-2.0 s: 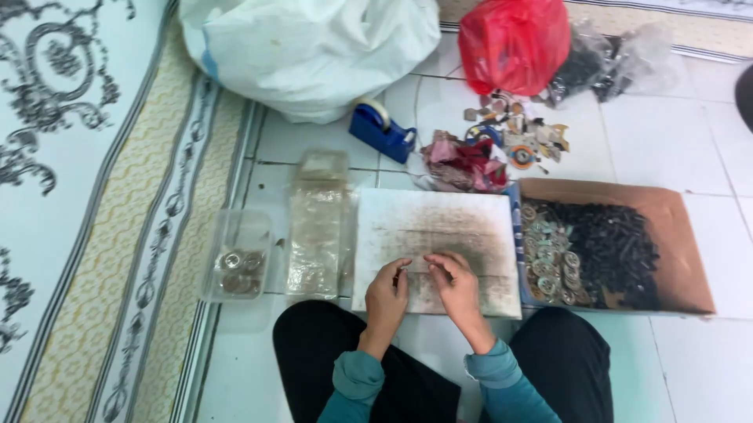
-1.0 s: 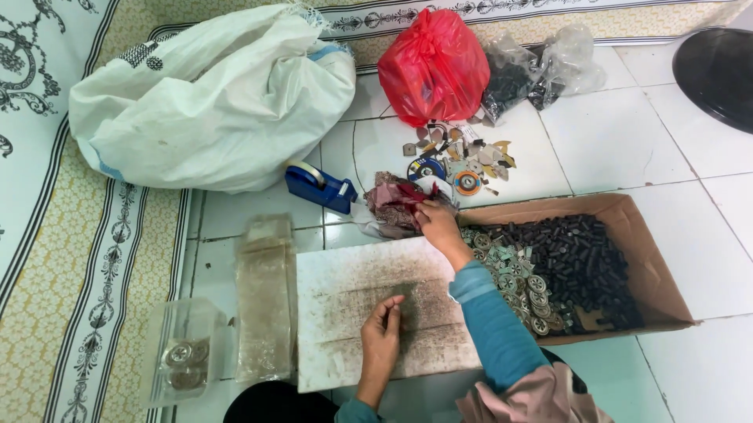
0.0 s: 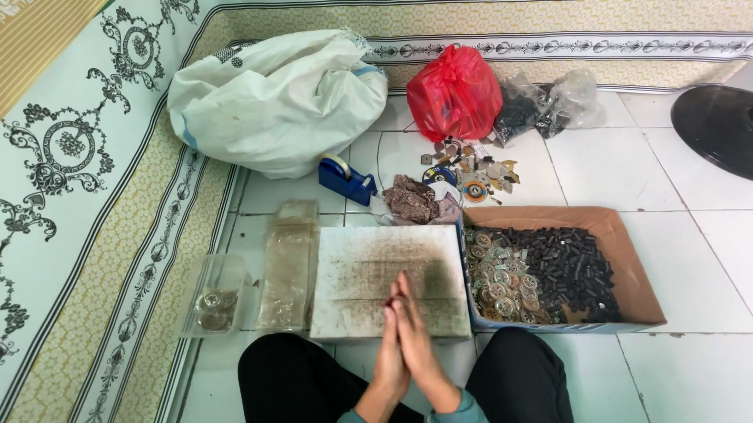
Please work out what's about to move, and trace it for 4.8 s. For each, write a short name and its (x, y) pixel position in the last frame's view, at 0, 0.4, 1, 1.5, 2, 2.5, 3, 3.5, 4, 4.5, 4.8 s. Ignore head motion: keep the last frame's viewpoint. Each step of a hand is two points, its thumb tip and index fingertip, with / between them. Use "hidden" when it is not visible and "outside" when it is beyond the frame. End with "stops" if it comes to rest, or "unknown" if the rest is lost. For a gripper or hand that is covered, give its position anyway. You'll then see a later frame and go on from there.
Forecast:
red and pink cloth: (389, 303) (344, 333) (529, 306) (495, 321) (423, 327) (458, 316) (441, 324) (394, 339) (357, 327) (372, 305) (374, 324)
left hand: (387, 311)/(401, 289) (308, 306)/(343, 271) (361, 337)/(429, 329) (362, 324)/(415, 330) (421, 372)/(426, 381) (355, 316)/(368, 342) (363, 320)/(377, 337) (374, 334)/(392, 313) (326, 322)/(336, 298) (375, 323)/(366, 285) (343, 314)/(343, 285)
right hand: (403, 301)/(403, 270) (332, 396)/(324, 362) (553, 315)/(555, 303) (520, 335)/(522, 319) (433, 310)/(423, 289) (480, 290)/(471, 265) (469, 301)/(450, 278) (391, 341)/(391, 299) (412, 338)/(406, 276) (410, 329)/(367, 323) (379, 341)/(351, 343)

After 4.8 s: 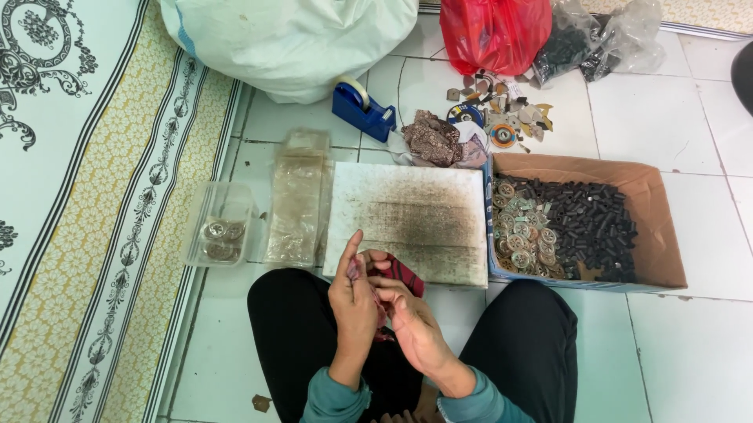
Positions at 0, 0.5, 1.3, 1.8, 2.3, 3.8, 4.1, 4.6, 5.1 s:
red and pink cloth: (393, 277) (430, 263) (371, 290) (444, 242) (454, 139) (451, 154) stops
round metal disc: hidden hidden hidden hidden hidden (522, 224) (529, 217) (439, 217) (393, 197)
left hand: (361, 265)/(362, 233) (428, 308)/(446, 283) (344, 253)/(377, 229) (381, 264)/(423, 253) (387, 272)/(407, 259) (521, 226)/(525, 224) (528, 219)/(532, 207) (431, 220)/(433, 218) (383, 191)/(380, 195)
right hand: (401, 299)/(368, 295) (444, 255)/(431, 236) (355, 330)/(340, 307) (443, 239)/(447, 230) (449, 148)/(478, 117) (525, 229)/(526, 222) (535, 221)/(536, 216) (447, 220)/(448, 214) (400, 197)/(399, 198)

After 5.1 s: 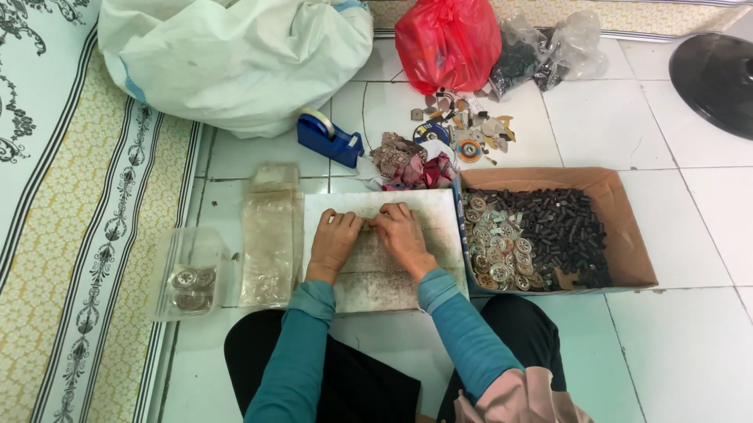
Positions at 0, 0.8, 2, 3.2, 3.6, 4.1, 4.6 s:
shiny round metal disc: hidden hidden hidden (379, 245) (363, 242) stops
left hand: (358, 219)/(355, 224) (356, 220)/(357, 221) (469, 255)/(467, 254) (377, 253)/(371, 253) (359, 245)/(351, 243) (358, 245)/(349, 239) (443, 232)/(444, 226)
right hand: (375, 223)/(374, 225) (395, 224)/(393, 219) (494, 265)/(481, 243) (387, 246)/(390, 241) (370, 240)/(375, 241) (367, 241)/(373, 239) (465, 224)/(465, 216)

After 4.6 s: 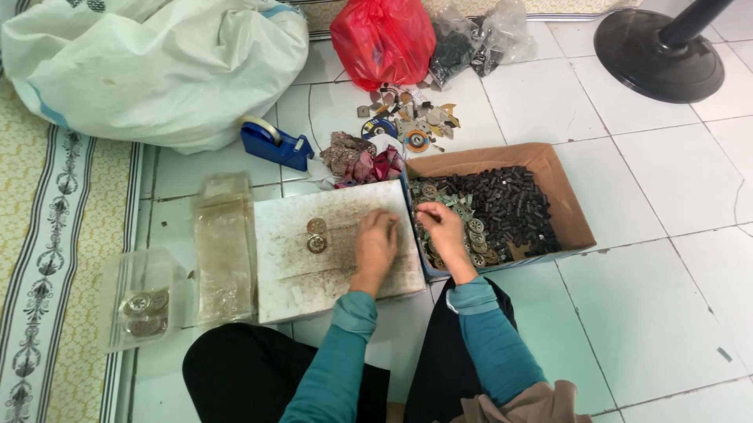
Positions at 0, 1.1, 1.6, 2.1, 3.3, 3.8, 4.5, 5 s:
round metal disc: hidden hidden hidden (445, 224) (329, 260) (324, 259) (323, 268) (323, 268)
left hand: (396, 226)/(396, 220) (432, 242)/(431, 242) (433, 240)/(433, 239) (446, 230)/(443, 220) (317, 268)/(314, 266) (313, 264)/(310, 260) (454, 249)/(464, 241) (445, 257)/(444, 250)
right hand: (418, 216)/(418, 207) (455, 245)/(450, 231) (449, 241)/(445, 240) (453, 226)/(453, 221) (329, 261)/(333, 254) (323, 259)/(330, 254) (481, 236)/(482, 230) (475, 257)/(467, 248)

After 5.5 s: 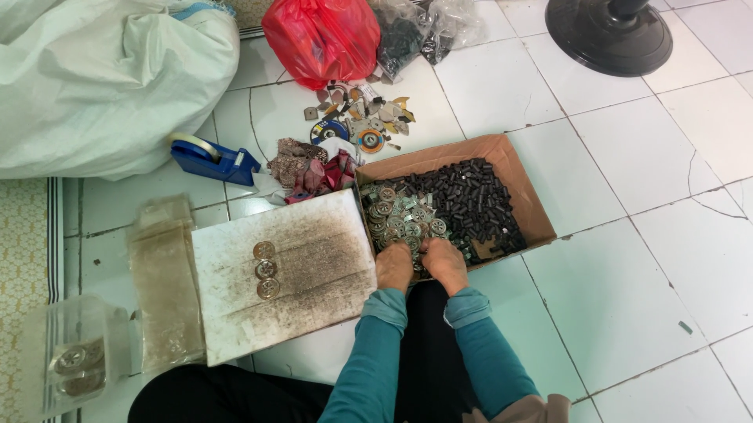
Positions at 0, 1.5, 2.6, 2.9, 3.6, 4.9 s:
left hand: (399, 254)/(401, 255) (412, 241)/(408, 223) (412, 241)/(408, 226) (412, 240)/(410, 227) (410, 243)/(410, 229) (399, 243)/(407, 228)
right hand: (428, 257)/(421, 254) (414, 247)/(415, 243) (415, 248)/(414, 241) (413, 251)/(411, 243) (412, 254)/(411, 245) (405, 256)/(412, 232)

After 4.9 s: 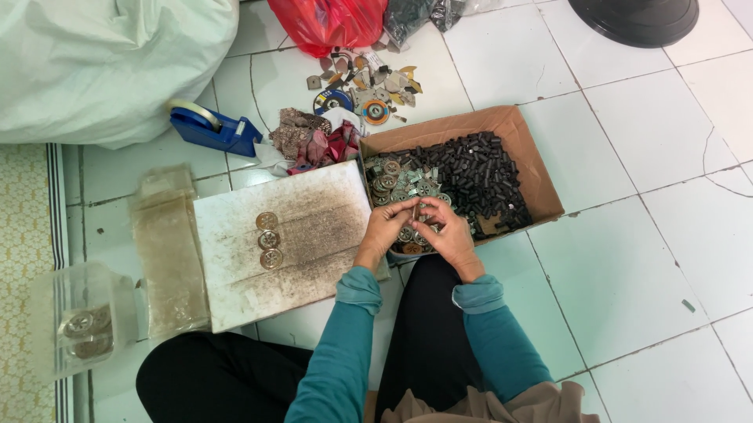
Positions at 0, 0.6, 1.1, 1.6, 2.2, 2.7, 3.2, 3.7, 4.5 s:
round metal disc: (414, 214) (419, 212) (419, 212) (396, 222) (281, 270) stops
left hand: (407, 214)/(415, 199) (421, 218)/(415, 194) (419, 216)/(416, 199) (384, 229)/(388, 217) (265, 277)/(265, 268) (288, 254)/(290, 246) (407, 225)/(407, 226) (409, 223)/(414, 231) (408, 210)/(410, 203)
right hand: (413, 226)/(421, 202) (416, 228)/(418, 202) (416, 224)/(420, 202) (399, 228)/(400, 218) (282, 272)/(283, 265) (320, 241)/(321, 233) (426, 222)/(424, 213) (423, 223)/(419, 215) (418, 211)/(421, 208)

